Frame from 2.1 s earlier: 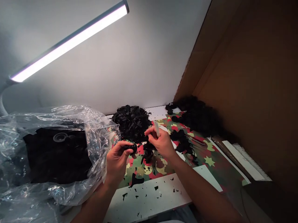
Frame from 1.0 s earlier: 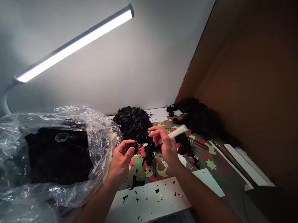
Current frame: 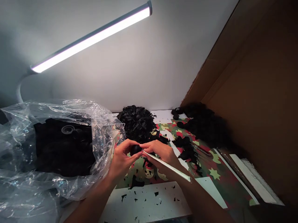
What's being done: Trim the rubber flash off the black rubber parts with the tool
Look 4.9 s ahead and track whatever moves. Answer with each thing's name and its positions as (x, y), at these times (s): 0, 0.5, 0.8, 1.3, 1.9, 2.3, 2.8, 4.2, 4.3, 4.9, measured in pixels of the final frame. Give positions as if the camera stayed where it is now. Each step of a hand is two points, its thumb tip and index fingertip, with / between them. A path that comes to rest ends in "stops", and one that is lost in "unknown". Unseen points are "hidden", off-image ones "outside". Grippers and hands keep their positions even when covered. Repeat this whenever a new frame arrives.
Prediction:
white stick-shaped trimming tool: (167, 165) (171, 157) (166, 162) (166, 159) (168, 149) (170, 155) (166, 163) (183, 144) (177, 146) (167, 151)
ragged black rubber flash sheet: hidden hidden hidden hidden hidden hidden hidden hidden (151, 148) (149, 155)
left hand: (142, 151)/(140, 147) (142, 151)/(140, 148) (142, 151)/(139, 149) (143, 153)/(139, 149) (143, 154)/(141, 148) (143, 154)/(139, 144) (142, 153)/(137, 146) (146, 144)/(141, 145) (141, 143)/(137, 142) (139, 142)/(140, 146)
right hand: (145, 154)/(144, 155) (149, 147)/(147, 152) (145, 154)/(144, 156) (144, 152)/(143, 155) (151, 140)/(149, 142) (147, 148)/(148, 152) (145, 153)/(145, 157) (164, 136)/(164, 138) (159, 139)/(158, 142) (150, 150)/(153, 154)

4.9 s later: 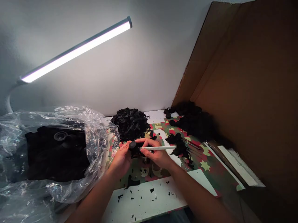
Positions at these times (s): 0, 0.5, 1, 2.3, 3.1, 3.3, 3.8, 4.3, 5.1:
white stick-shaped trimming tool: (158, 148) (164, 144) (139, 155) (146, 152) (147, 151) (140, 159) (142, 156) (138, 161) (143, 179)
round black rubber part: (133, 147) (134, 144) (134, 147) (136, 143) (139, 142) (138, 140) (136, 142) (135, 148) (123, 136)
left hand: (132, 142)/(133, 146) (132, 142)/(135, 139) (134, 151)/(139, 142) (135, 139)/(137, 138) (134, 138)/(136, 135) (137, 141)/(135, 135) (132, 144)/(134, 136) (135, 151)/(139, 148) (127, 134)/(126, 136)
right hand: (142, 149)/(146, 152) (149, 141)/(145, 144) (139, 147)/(140, 148) (140, 143)/(141, 147) (140, 141)/(142, 146) (140, 143)/(142, 149) (138, 144)/(137, 138) (141, 148)/(141, 152) (139, 158)/(143, 165)

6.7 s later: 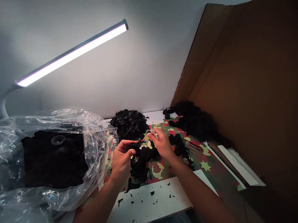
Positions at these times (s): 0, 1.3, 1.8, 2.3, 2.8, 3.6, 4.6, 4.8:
white stick-shaped trimming tool: (155, 135) (154, 140) (143, 154) (152, 139) (165, 141) (157, 149) (143, 163) (140, 168)
round black rubber part: hidden hidden hidden (141, 167) (135, 154) (133, 147) (138, 149) (136, 149)
ragged black rubber flash sheet: (141, 165) (141, 165) (139, 168) (146, 156) (147, 155) (142, 157) (146, 160) (143, 158)
left hand: (137, 148)/(133, 143) (126, 138)/(136, 148) (70, 146)/(67, 139) (141, 167)/(141, 166) (138, 156)/(140, 151) (137, 147)/(135, 142) (139, 152)/(143, 149) (138, 145)/(140, 147)
right hand: (150, 131)/(153, 137) (140, 143)/(140, 142) (139, 157)/(140, 155) (145, 138)/(144, 144) (151, 135)/(145, 141) (141, 146)/(144, 150) (142, 150)/(146, 156) (139, 151)/(144, 158)

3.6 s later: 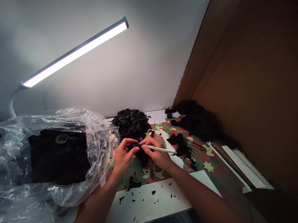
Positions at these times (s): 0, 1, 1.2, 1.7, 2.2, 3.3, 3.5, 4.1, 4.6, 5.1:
white stick-shaped trimming tool: (158, 149) (144, 163) (141, 167) (140, 181) (154, 141) (160, 152) (160, 153) (160, 158) (155, 160) (162, 148)
round black rubber part: (135, 147) (139, 149) (138, 148) (129, 140) (137, 144) (134, 143) (134, 144) (134, 147) (136, 146) (137, 142)
ragged black rubber flash sheet: (143, 157) (147, 160) (144, 158) (139, 154) (145, 167) stops
left hand: (139, 146)/(137, 141) (140, 151)/(145, 149) (140, 144)/(141, 147) (126, 130)/(129, 134) (134, 139)/(139, 139) (132, 140)/(133, 142) (132, 140)/(133, 142) (135, 142)/(134, 143) (136, 142)/(136, 144) (131, 139)/(137, 136)
right hand: (143, 145)/(146, 150) (144, 149)/(148, 155) (141, 151)/(145, 157) (138, 161)/(143, 165) (139, 144)/(142, 152) (142, 146)/(145, 149) (142, 146)/(144, 152) (143, 147)/(142, 153) (143, 145)/(139, 145) (150, 134)/(144, 136)

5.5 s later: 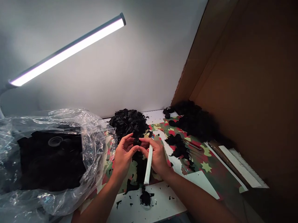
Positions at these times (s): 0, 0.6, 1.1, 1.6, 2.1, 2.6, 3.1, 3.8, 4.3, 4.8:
white stick-shaped trimming tool: (149, 164) (168, 151) (144, 153) (150, 144) (142, 137) (152, 136) (140, 162) (136, 167) (168, 128) (158, 133)
round black rubber part: (136, 141) (134, 145) (136, 149) (136, 147) (138, 148) (136, 149) (134, 151) (135, 151) (135, 153) (133, 149)
left hand: (138, 144)/(133, 134) (134, 144)/(133, 144) (138, 149)/(139, 149) (137, 148)/(137, 149) (139, 150)/(140, 152) (137, 149)/(138, 151) (132, 149)/(137, 151) (131, 151)/(136, 155) (136, 153)/(137, 155) (135, 151)/(136, 149)
right hand: (138, 146)/(139, 141) (155, 137)/(142, 135) (142, 145)/(140, 150) (140, 144)/(140, 145) (146, 143)/(143, 144) (143, 139)/(141, 141) (140, 148)/(137, 153) (141, 152)/(141, 159) (159, 128)/(159, 136) (148, 135)/(147, 136)

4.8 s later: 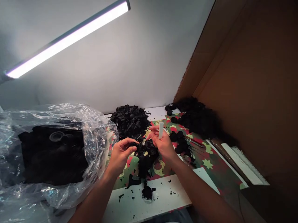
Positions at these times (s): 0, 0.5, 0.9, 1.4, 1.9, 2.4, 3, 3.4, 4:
white stick-shaped trimming tool: (161, 130) (155, 137) (167, 139) (162, 146) (161, 147) (155, 157) (168, 142) (167, 145) (154, 153)
round black rubber part: (135, 146) (137, 142) (135, 143) (134, 144) (134, 144) (136, 144) (132, 140) (133, 143) (128, 151)
left hand: (137, 147)/(138, 145) (137, 145)/(138, 138) (138, 145)/(137, 137) (139, 145)/(135, 138) (137, 144)/(135, 140) (138, 146)/(135, 143) (129, 139)/(134, 134) (130, 140)/(137, 135) (119, 148)/(127, 148)
right hand: (150, 131)/(149, 133) (141, 142)/(142, 149) (163, 129)/(146, 140) (143, 142)/(143, 145) (142, 143)/(143, 147) (143, 142)/(138, 140) (148, 135)/(151, 139) (149, 135)/(145, 137) (144, 142)/(148, 146)

